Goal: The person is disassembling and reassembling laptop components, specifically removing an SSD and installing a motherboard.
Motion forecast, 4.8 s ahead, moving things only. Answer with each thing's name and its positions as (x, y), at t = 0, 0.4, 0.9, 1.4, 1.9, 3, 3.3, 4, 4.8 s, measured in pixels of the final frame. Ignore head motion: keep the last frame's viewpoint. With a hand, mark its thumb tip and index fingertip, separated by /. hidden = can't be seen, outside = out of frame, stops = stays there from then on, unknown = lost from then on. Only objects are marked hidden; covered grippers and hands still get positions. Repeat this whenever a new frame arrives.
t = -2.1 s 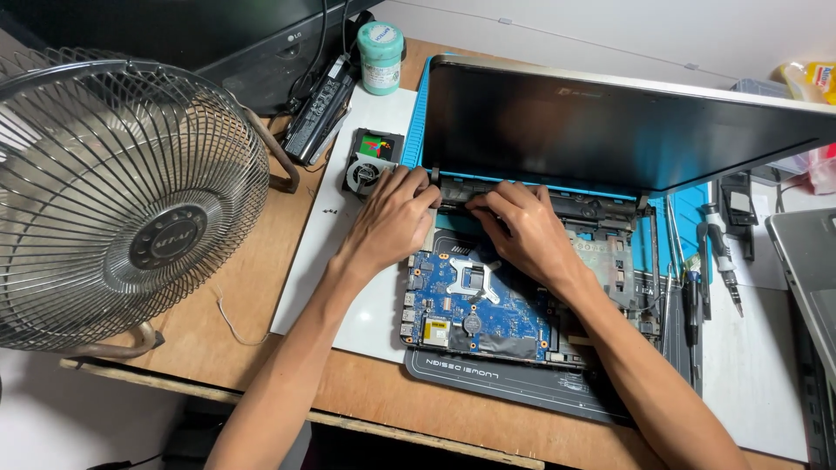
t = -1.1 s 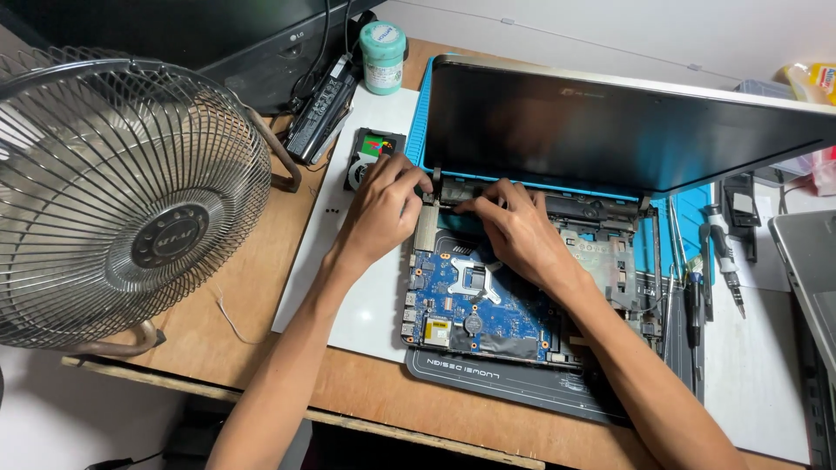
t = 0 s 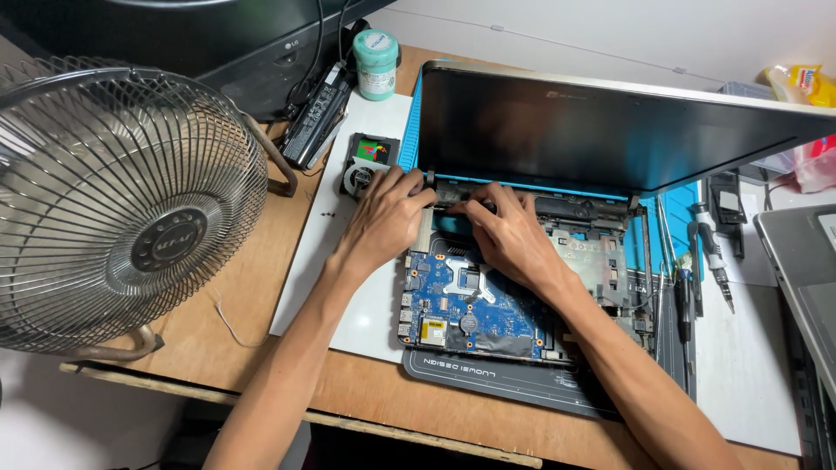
thin black laptop cable with connector: (443, 208) (444, 208) (452, 206) (470, 208) (471, 207) (471, 207) (470, 206) (472, 207) (480, 212)
left hand: (411, 198)/(432, 205) (415, 198)/(425, 211) (410, 198)/(425, 203) (440, 225)/(455, 221) (441, 224)/(456, 218) (444, 226)/(456, 220) (444, 227)/(456, 220) (448, 228)/(469, 214) (447, 229)/(469, 215)
right hand: (476, 220)/(458, 211) (479, 224)/(459, 212) (488, 204)/(475, 193) (499, 206)/(493, 201) (491, 215)/(487, 198) (489, 215)/(486, 202) (488, 212)/(485, 205) (493, 214)/(487, 207) (499, 215)/(493, 213)

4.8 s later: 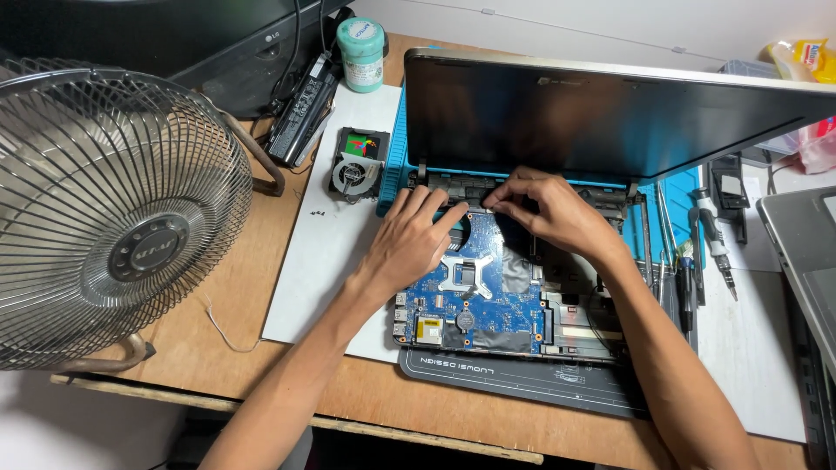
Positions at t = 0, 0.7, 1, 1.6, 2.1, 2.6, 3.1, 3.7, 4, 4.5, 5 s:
thin black laptop cable with connector: (474, 206) (474, 207) (473, 210) (475, 210) (477, 210) (476, 210) (476, 210) (476, 210) (473, 210) (451, 205) (462, 207)
left hand: (440, 224)/(463, 209) (438, 223)/(462, 209) (446, 219)/(460, 212) (466, 211)/(462, 207) (468, 206)/(459, 208) (468, 209)/(461, 207) (469, 210)/(461, 209) (471, 211)/(462, 211) (464, 205)/(456, 211) (416, 185)/(430, 190) (438, 207)/(446, 219)

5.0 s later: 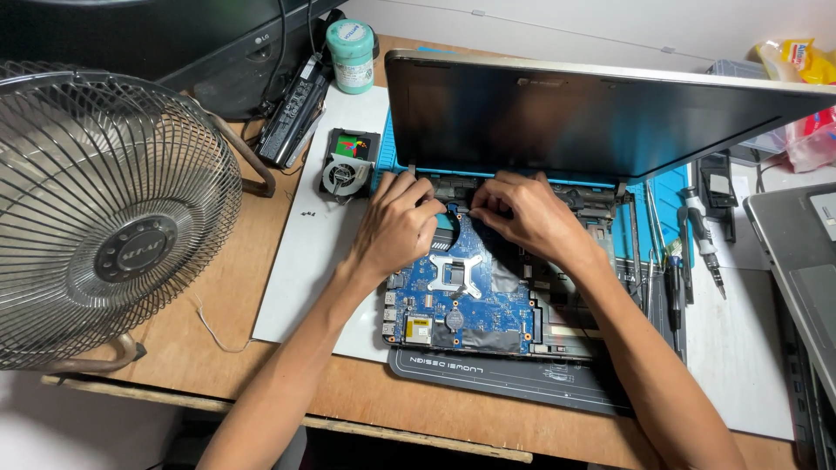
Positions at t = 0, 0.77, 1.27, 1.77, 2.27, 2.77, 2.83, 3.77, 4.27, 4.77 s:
thin black laptop cable with connector: (451, 206) (443, 202) (445, 204) (446, 201) (443, 200) (440, 201) (440, 201) (434, 204) stops
left hand: (426, 207)/(434, 219) (423, 206)/(430, 218) (427, 208)/(429, 221) (428, 206)/(432, 217) (421, 205)/(430, 207) (418, 200)/(426, 208) (417, 201)/(426, 209) (404, 193)/(417, 205) (409, 198)/(420, 212) (405, 200)/(417, 207)
right hand: (478, 217)/(479, 209) (477, 213)/(470, 211) (475, 219)/(465, 213) (476, 220)/(457, 205) (476, 226)/(458, 208) (475, 224)/(459, 210) (475, 224)/(458, 211) (478, 226)/(446, 203) (479, 226)/(452, 208) (476, 224)/(450, 211)

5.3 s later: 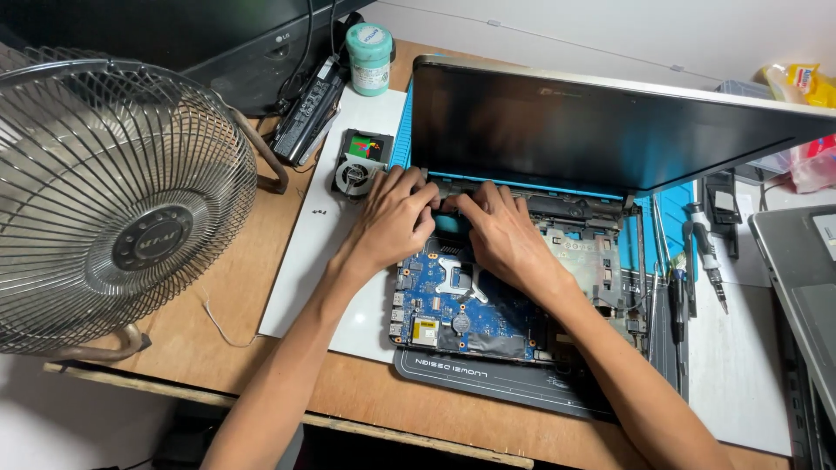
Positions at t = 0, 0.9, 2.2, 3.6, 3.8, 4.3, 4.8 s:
left hand: (425, 210)/(428, 212) (432, 208)/(428, 210) (409, 188)/(417, 192) (385, 174)/(402, 190) (392, 180)/(408, 190) (396, 186)/(419, 195) (402, 193)/(434, 206)

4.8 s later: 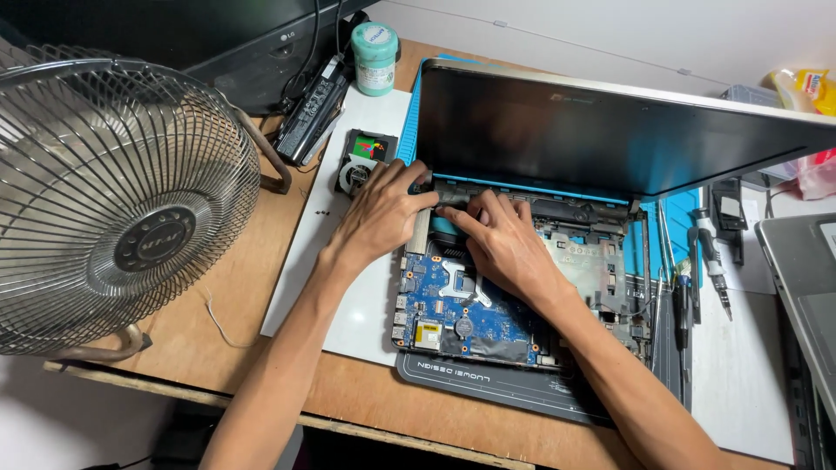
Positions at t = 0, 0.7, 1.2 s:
left hand: (407, 195)/(439, 208) (411, 190)/(416, 220) (407, 199)/(423, 208)

